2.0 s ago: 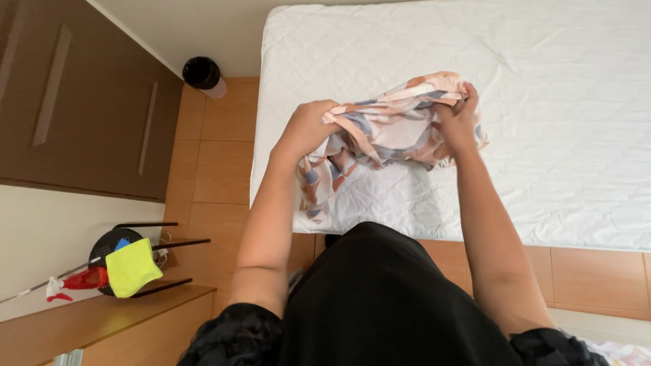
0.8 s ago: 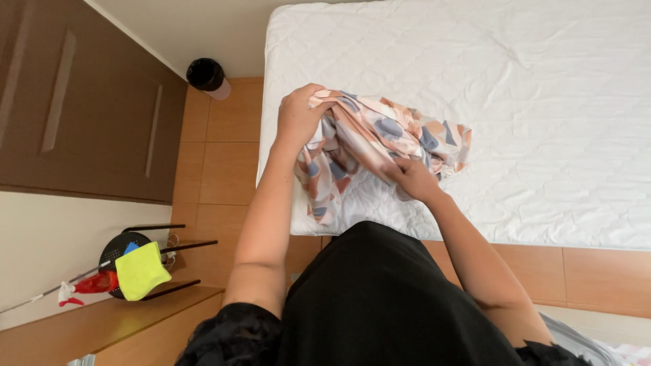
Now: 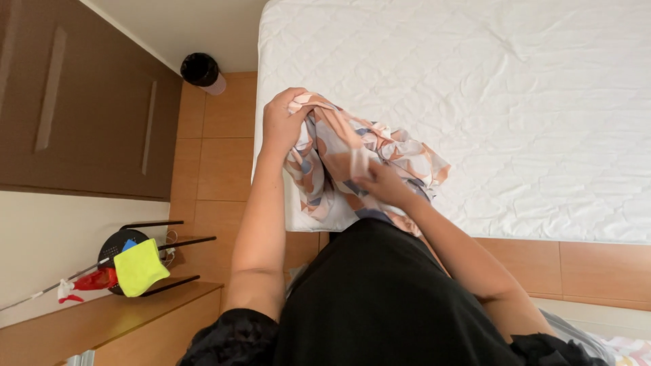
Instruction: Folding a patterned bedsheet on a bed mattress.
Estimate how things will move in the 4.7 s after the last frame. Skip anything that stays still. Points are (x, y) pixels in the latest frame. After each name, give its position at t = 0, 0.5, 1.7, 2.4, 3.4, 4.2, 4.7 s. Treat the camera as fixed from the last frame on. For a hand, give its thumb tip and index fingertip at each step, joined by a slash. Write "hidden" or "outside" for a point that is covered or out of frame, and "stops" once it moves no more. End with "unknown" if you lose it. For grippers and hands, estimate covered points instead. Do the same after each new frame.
patterned bedsheet: (358, 163) (363, 160) (368, 163) (359, 159) (365, 166) (375, 168) (456, 144)
left hand: (310, 105)/(305, 92) (302, 117)/(298, 106) (304, 131)/(303, 120) (295, 146)/(302, 134) (299, 150)/(308, 134) (315, 136)/(322, 121) (400, 124)/(398, 110)
right hand: (352, 185)/(358, 175) (362, 166)/(357, 158) (354, 164)/(348, 156) (354, 182)/(351, 178) (367, 156)/(375, 154) (382, 194)/(389, 178) (521, 124)/(535, 111)

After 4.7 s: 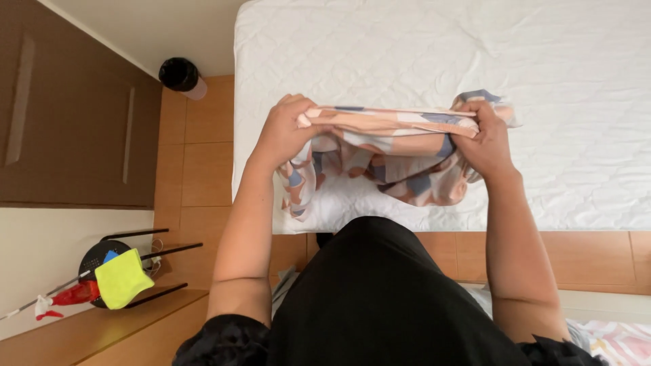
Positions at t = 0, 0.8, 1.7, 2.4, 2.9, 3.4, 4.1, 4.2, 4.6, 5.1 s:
patterned bedsheet: (387, 147) (464, 128) (628, 151) (550, 103) (538, 91) (528, 93) (541, 85) (535, 80) (499, 105) (454, 123)
left hand: (328, 131)/(324, 117) (431, 68)/(426, 62) (567, 76)/(559, 74) (499, 58)/(488, 47) (435, 42)/(429, 50) (398, 83)/(391, 75) (373, 43)/(378, 50) (369, 46)/(376, 49) (353, 47)/(359, 45) (320, 48)/(328, 49)
right hand: (449, 126)/(462, 113) (535, 134)/(549, 128) outside (632, 27)/(632, 14) (471, 147)/(473, 141) (445, 174)/(461, 157) (462, 175)/(471, 167) (468, 171)/(468, 164) (435, 175)/(436, 166) (370, 197)/(370, 195)

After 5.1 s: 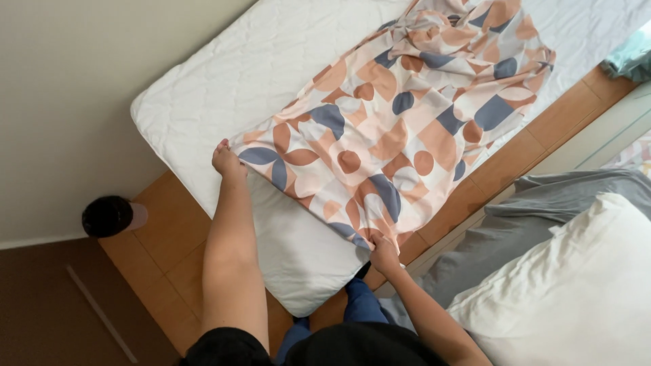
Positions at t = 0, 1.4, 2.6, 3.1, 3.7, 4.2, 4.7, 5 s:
patterned bedsheet: (392, 124) (352, 174) (331, 208) (369, 206) (370, 213) (412, 175) (508, 112) (532, 90)
left hand: (218, 146)/(226, 139) (252, 194)/(251, 196) (223, 209)/(220, 214) (263, 173)/(270, 173) (279, 145)/(294, 145) (353, 66)/(369, 75) outside outside
right hand: (373, 244)/(371, 241) (328, 282)/(314, 285) (295, 336)/(292, 338) (390, 350)/(378, 339) (437, 337)/(420, 315) (531, 292)/(508, 266) outside/(629, 146) outside

